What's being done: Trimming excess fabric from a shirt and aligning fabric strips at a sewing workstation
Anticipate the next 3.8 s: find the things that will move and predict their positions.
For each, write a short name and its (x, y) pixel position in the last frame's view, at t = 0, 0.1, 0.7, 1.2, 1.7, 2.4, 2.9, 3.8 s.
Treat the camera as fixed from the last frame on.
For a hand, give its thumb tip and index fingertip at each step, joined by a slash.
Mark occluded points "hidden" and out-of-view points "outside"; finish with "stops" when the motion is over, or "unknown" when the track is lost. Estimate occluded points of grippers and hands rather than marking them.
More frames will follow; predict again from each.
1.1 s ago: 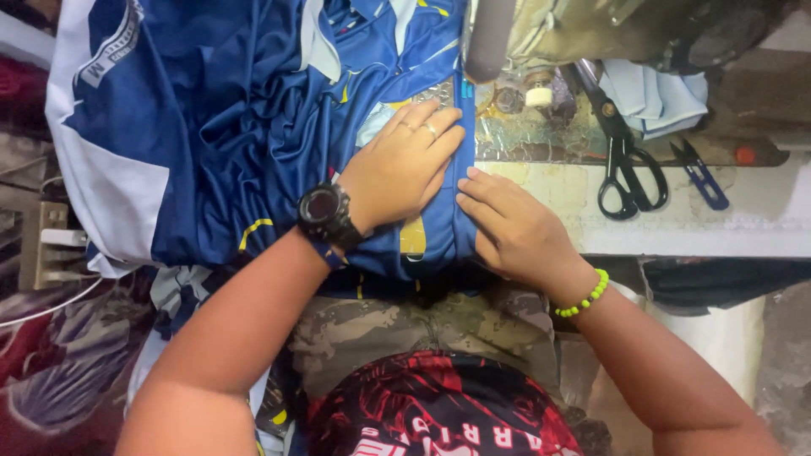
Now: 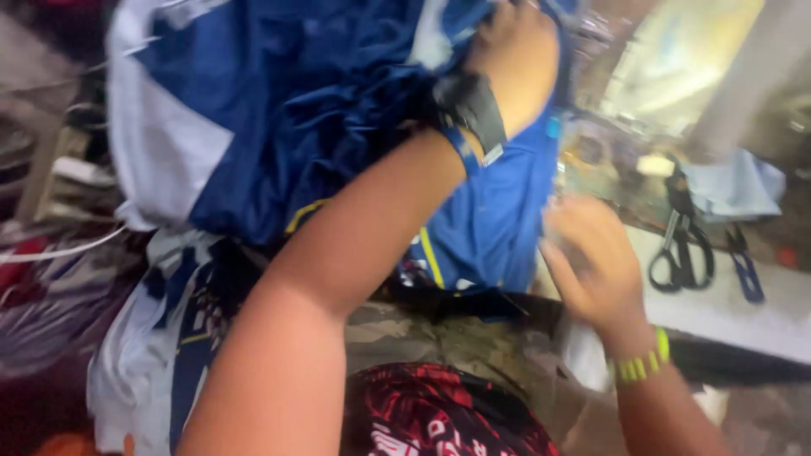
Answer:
blue and white jersey shirt: (348, 127) (342, 129) (353, 164) (378, 159) (396, 131) (369, 145) (362, 138) (366, 130)
blue fabric strip: (542, 203) (531, 204) (531, 255) (525, 240) (535, 254) (521, 277) (527, 239) (535, 214)
left hand: (535, 47)/(541, 52) (531, 96)/(544, 95) (524, 211)/(530, 145) (547, 222)/(547, 153) (540, 290)/(538, 270) (510, 295)/(511, 315) (518, 313)/(513, 323) (522, 305)/(507, 290)
right hand: (548, 246)/(543, 229) (539, 313)/(534, 319) (493, 349)/(493, 337) (500, 348)/(507, 351) (513, 371)/(519, 368) outside (565, 264)/(577, 246) (543, 270)/(526, 250)

